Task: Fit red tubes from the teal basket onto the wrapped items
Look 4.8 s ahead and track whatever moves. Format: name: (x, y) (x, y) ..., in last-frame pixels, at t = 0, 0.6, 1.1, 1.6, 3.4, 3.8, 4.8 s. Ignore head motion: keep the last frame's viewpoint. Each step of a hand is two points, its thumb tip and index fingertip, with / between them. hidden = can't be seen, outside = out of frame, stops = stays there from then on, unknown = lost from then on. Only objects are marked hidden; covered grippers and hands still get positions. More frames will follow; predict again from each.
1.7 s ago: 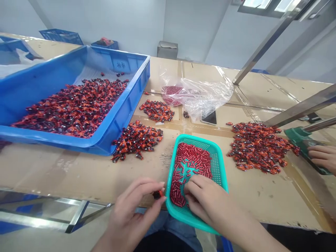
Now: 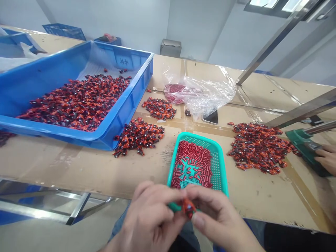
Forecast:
red and black wrapped item: hidden hidden hidden (152, 181) (208, 180) (253, 160) hidden
left hand: (179, 208)/(171, 223) (142, 154)/(144, 152) (142, 160)/(146, 159) (152, 179)/(159, 177) (155, 190)/(150, 173) (118, 156)/(118, 155) (158, 195)/(161, 181)
right hand: (190, 213)/(178, 207) (227, 158)/(228, 153) (183, 189)/(182, 191) (188, 189)/(188, 193) (214, 176)/(200, 177) (242, 157)/(241, 160) (194, 188)/(191, 193)

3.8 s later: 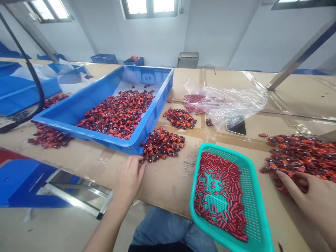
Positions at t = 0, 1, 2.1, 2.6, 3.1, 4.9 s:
red and black wrapped item: hidden (187, 203) (236, 203) hidden hidden hidden
left hand: (144, 161)/(144, 160) (183, 204)/(188, 190) (190, 204)/(194, 206) (144, 158)/(149, 155) (179, 201)/(172, 187) (151, 163)/(151, 160)
right hand: (283, 177)/(282, 180) (221, 204)/(217, 209) (235, 211)/(224, 200) (254, 181)/(257, 175) (216, 193)/(211, 199) (269, 175)/(267, 168)

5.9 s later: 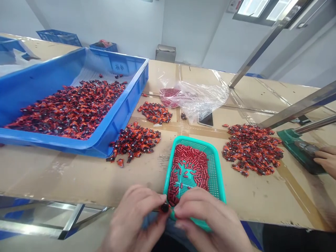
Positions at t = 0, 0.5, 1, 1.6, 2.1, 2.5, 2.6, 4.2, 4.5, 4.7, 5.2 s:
red and black wrapped item: (164, 207) (179, 235) (177, 224) (178, 225) (183, 241) (251, 161) (250, 159) hidden hidden hidden hidden
red and black wrapped item: (121, 162) (121, 162) (121, 162) (121, 162) (121, 162) (118, 164) (119, 164) (191, 236) (196, 231) (194, 224) (197, 222)
right hand: (180, 218)/(176, 217) outside/(166, 233) (182, 228)/(167, 236) (186, 220)/(176, 212) outside/(166, 221) (239, 154)/(241, 154) (241, 152)/(244, 152) (182, 248)/(167, 241) (199, 222)/(174, 231) (195, 220)/(175, 240) (195, 221)/(174, 235)

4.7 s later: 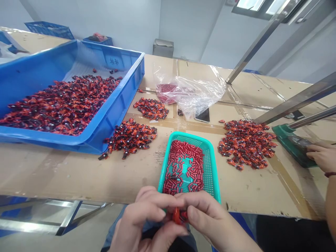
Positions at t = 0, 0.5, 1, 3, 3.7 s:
red and black wrapped item: (174, 179) (174, 179) hidden (193, 221) hidden
left hand: (176, 221)/(163, 221) (172, 217)/(176, 203) (170, 173)/(175, 180) (188, 215)/(205, 223) (125, 156)/(128, 153)
right hand: (186, 212)/(167, 232) (186, 213)/(166, 228) (234, 156)/(238, 157) (192, 230)/(172, 219) (201, 179)/(197, 170)

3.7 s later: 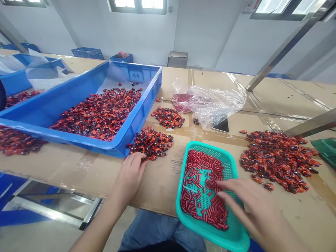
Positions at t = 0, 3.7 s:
right hand: (222, 193)/(218, 183) (208, 186)/(202, 191)

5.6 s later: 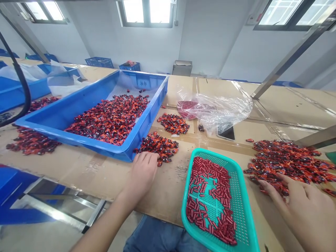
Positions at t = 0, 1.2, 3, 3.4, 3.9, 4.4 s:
red and black wrapped item: hidden hidden hidden hidden (184, 196) (192, 212)
left hand: (154, 160)/(159, 160) (191, 219)/(192, 213) (206, 233)/(221, 238) (160, 164)/(163, 167) (180, 198)/(182, 199) (190, 215)/(192, 217)
right hand: (265, 182)/(266, 177) (211, 206)/(205, 206) (225, 244)/(209, 232) (260, 178)/(266, 173) (208, 210)/(198, 212) (213, 212)/(207, 215)

